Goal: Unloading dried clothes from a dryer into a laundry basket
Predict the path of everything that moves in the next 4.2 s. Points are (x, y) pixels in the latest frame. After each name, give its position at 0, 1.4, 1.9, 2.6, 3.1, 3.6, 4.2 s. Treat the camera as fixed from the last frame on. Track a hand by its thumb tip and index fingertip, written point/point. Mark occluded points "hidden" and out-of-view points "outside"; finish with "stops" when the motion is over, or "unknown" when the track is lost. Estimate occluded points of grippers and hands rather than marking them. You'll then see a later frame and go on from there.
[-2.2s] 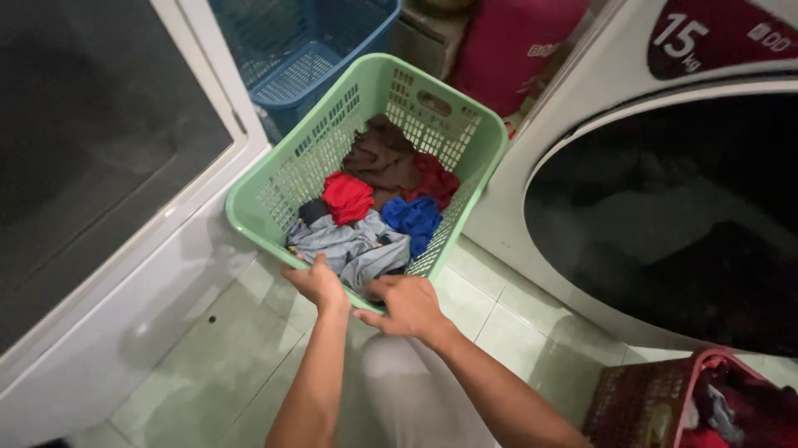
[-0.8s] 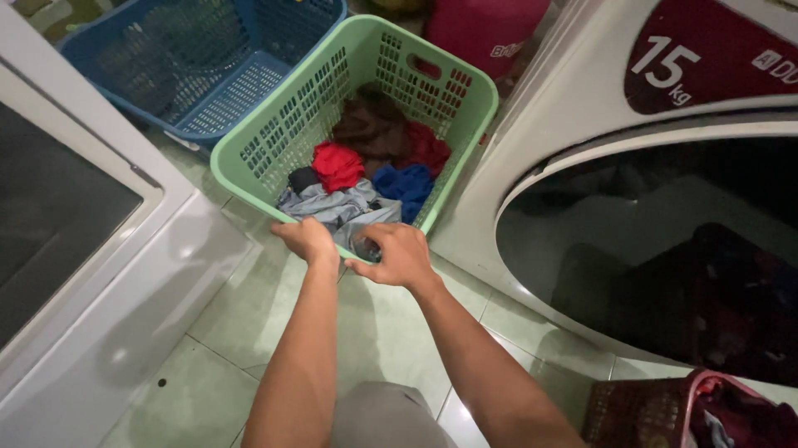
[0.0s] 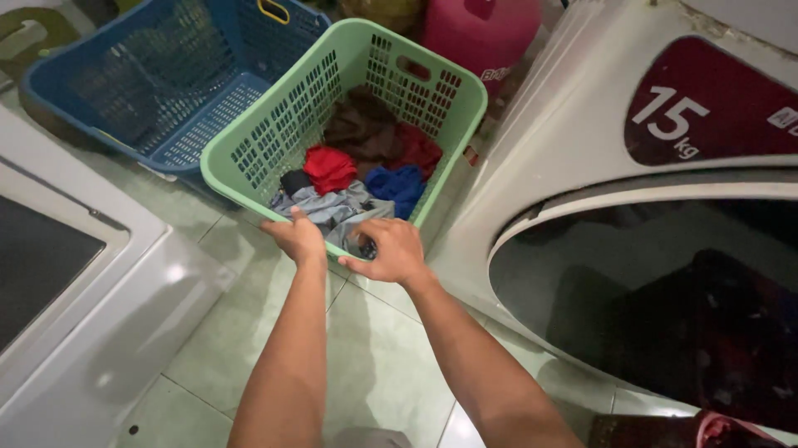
green laundry basket with clothes: (349, 149) (386, 162) (511, 206) stops
red laundry basket with clothes: (711, 434) (711, 434) (711, 434) (711, 434) outside outside outside
left hand: (294, 207)/(272, 213) outside outside outside (640, 438)/(622, 398) outside/(714, 400) (756, 446)/(731, 421)
right hand: (342, 263)/(355, 240) (352, 266)/(360, 263) (315, 400)/(301, 368) outside outside outside outside

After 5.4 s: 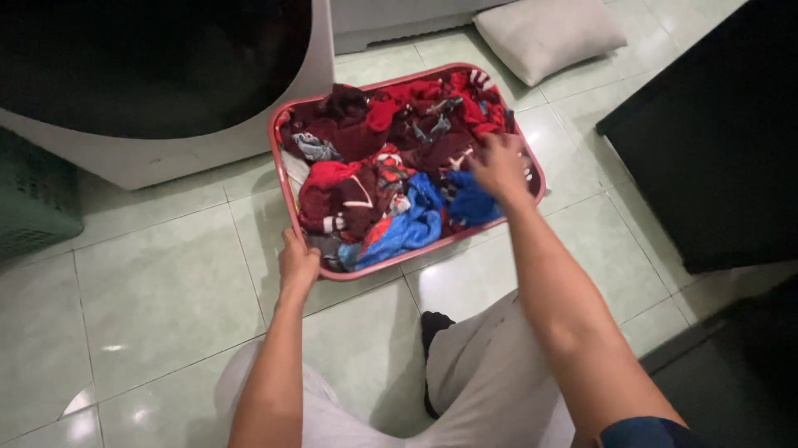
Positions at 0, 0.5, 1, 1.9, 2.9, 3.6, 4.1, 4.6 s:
red laundry basket with clothes: (405, 172) (419, 180) (426, 194) (389, 239) (347, 283) (336, 299) (343, 305) (338, 344)
left hand: (314, 251)/(301, 236) (310, 266)/(297, 248) (318, 287)/(300, 271) (279, 366)/(254, 359) (287, 445)/(258, 446) outside outside outside
right hand: (469, 163)/(483, 138) (507, 152)/(512, 150) (501, 156)/(502, 145) (462, 177)/(451, 152) (399, 183)/(382, 162) (395, 196)/(387, 173) (399, 198)/(398, 174) (367, 207)/(363, 188)

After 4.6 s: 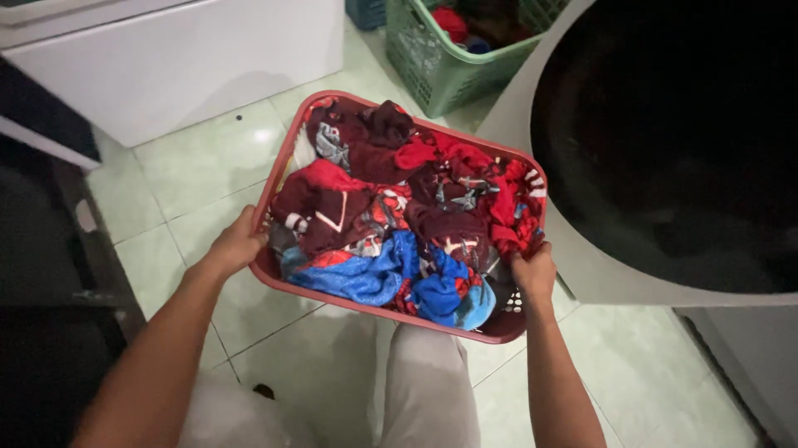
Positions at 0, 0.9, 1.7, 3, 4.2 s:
red laundry basket with clothes: (401, 217) (302, 222) (250, 172) (219, 111) (193, 89)
left hand: (270, 239)/(263, 225) (180, 321)/(171, 300) (118, 252)/(108, 237) (92, 186)/(80, 169) (66, 169)/(45, 147)
right hand: (516, 251)/(533, 247) (423, 198)/(442, 186) (379, 131)/(393, 129) (346, 77)/(361, 71) (315, 72)/(338, 62)

